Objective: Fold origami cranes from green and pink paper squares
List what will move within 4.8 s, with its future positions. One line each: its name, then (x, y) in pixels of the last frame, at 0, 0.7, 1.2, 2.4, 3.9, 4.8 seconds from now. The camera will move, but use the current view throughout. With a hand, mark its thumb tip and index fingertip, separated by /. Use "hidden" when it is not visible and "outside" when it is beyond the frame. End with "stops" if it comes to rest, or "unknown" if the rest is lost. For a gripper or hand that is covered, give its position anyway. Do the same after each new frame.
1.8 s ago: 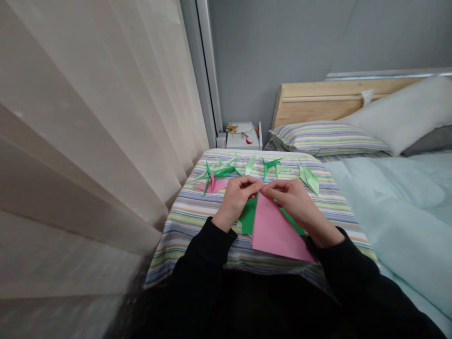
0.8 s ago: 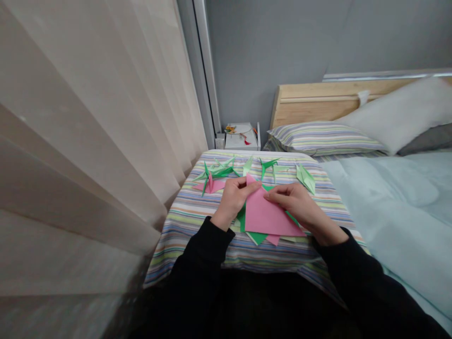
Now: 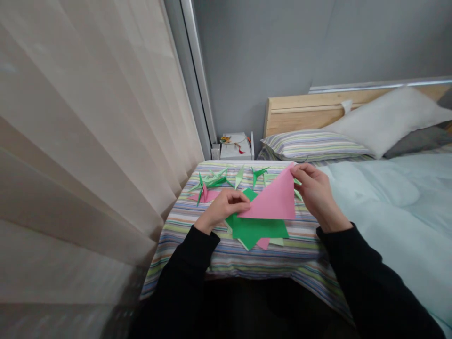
pink paper square: (275, 201) (243, 177) (247, 183) (239, 176) (245, 177) (244, 174)
left hand: (254, 207)/(250, 209) (242, 174)/(240, 177) (249, 182)/(246, 182) (244, 177)/(243, 177) (229, 166)/(232, 170) (242, 174)/(236, 186)
right hand: (290, 169)/(294, 174) (249, 173)/(256, 177) (251, 171)/(258, 180) (247, 174)/(253, 182) (249, 177)/(258, 184) (245, 181)/(247, 184)

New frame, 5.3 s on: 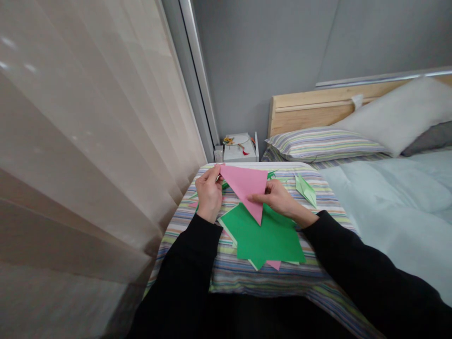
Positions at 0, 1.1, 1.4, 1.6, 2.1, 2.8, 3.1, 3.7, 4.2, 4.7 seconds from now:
pink paper square: (249, 186) (254, 187) (250, 181) (250, 181) (250, 183) (251, 184) (253, 188) (254, 188) (251, 176) (255, 183)
left hand: (221, 164)/(222, 171) (249, 181)/(248, 184) (243, 176)/(243, 170) (241, 176)/(241, 168) (242, 177)/(242, 168) (245, 179)/(238, 171) (249, 181)/(248, 173) (247, 180)/(243, 170) (256, 189)/(252, 181) (260, 199)/(255, 190)
right hand: (248, 198)/(255, 201) (263, 176)/(266, 170) (254, 183)/(262, 190) (253, 184)/(260, 191) (253, 184)/(261, 192) (252, 186)/(262, 194) (254, 183)/(255, 184) (255, 183)/(257, 184) (253, 183)/(258, 188) (273, 164)/(277, 169)

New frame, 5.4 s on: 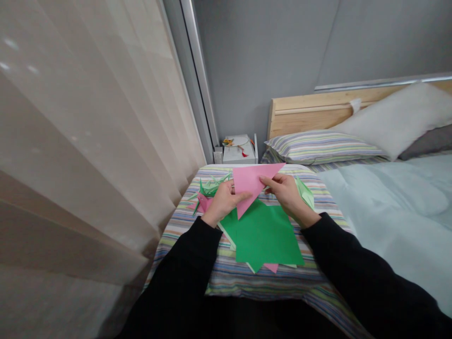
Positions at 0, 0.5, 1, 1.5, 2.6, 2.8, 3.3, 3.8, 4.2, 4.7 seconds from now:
pink paper square: (252, 184) (252, 188) (253, 189) (253, 190) (251, 207) (251, 205) (251, 208) stops
left hand: (255, 194)/(251, 185) (248, 183)/(248, 182) (249, 185)/(249, 183) (244, 181)/(241, 173) (252, 187)/(253, 189) (249, 184)/(251, 189) (247, 185)/(250, 188) (252, 187)/(253, 189) stops
right hand: (258, 178)/(260, 184) (263, 175)/(263, 177) (258, 179)/(260, 184) (256, 181)/(260, 184) (254, 187)/(251, 187) (257, 185)/(251, 183) (259, 186)/(252, 185) (251, 189)/(255, 192) stops

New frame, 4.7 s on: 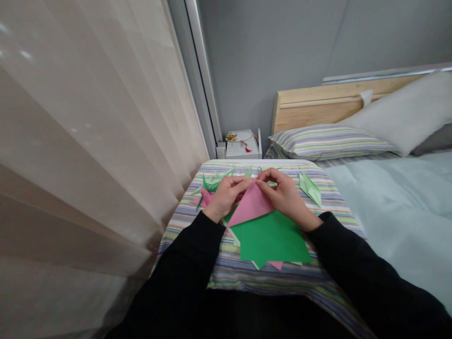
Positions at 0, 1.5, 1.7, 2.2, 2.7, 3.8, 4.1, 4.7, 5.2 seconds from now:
pink paper square: (252, 204) (264, 184) (264, 187) (266, 189) (268, 197) (266, 188) (266, 195) (264, 236) (265, 232)
left hand: (257, 184)/(256, 185) (260, 185)/(257, 178) (260, 187)/(255, 178) (259, 190)/(254, 173) (260, 193)/(257, 174) (255, 185)/(248, 174) (249, 193)/(241, 183) (246, 225)/(243, 212) (247, 226)/(239, 213)
right hand: (257, 181)/(259, 184) (256, 181)/(258, 182) (263, 173)/(269, 177) (264, 171)/(262, 177) (265, 173)/(268, 174) (260, 178)/(262, 183) (258, 185)/(265, 192) (259, 246)/(252, 244) (288, 248)/(273, 239)

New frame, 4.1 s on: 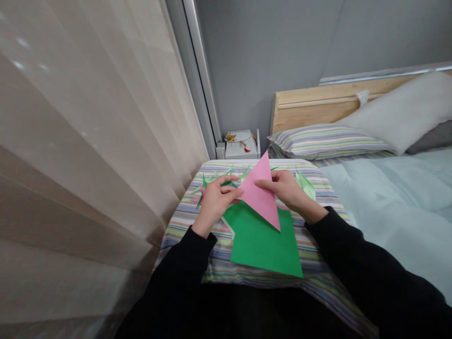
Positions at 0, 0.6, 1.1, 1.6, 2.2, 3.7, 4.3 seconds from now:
pink paper square: (262, 192) (261, 231) (262, 228) (266, 221) (277, 209) (276, 170) (267, 167)
left hand: (246, 191)/(239, 182) (244, 221)/(241, 209) (245, 222)/(237, 210) (248, 216)/(234, 206) (265, 202)/(257, 200) (260, 196)/(259, 186) (261, 195)/(257, 186)
right hand: (254, 183)/(261, 190) (256, 239)/(249, 238) (282, 242)/(269, 233) (266, 219)/(262, 211) (268, 208)/(268, 204) (263, 181)/(268, 170) (260, 187)/(267, 172)

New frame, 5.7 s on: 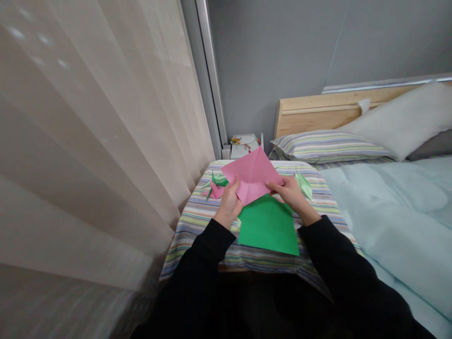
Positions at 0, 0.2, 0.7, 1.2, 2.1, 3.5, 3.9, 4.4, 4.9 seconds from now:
pink paper square: (253, 175) (251, 180) (252, 178) (256, 181) (256, 186) (247, 192) (248, 191) (258, 195) (259, 184)
left hand: (243, 174)/(245, 171) (244, 177)/(245, 173) (251, 181)/(249, 174) (249, 184)/(246, 178) (245, 178)/(250, 174) (231, 169)/(247, 169) (244, 175)/(250, 169) (251, 176)/(262, 177) (249, 179)/(246, 174)
right hand: (264, 183)/(268, 187) (269, 181)/(268, 172) (266, 184)/(272, 188) (266, 183)/(268, 188) (266, 185)/(270, 191) (266, 193)/(249, 179) (267, 185)/(253, 174) (258, 194)/(258, 194) (262, 187)/(260, 187)

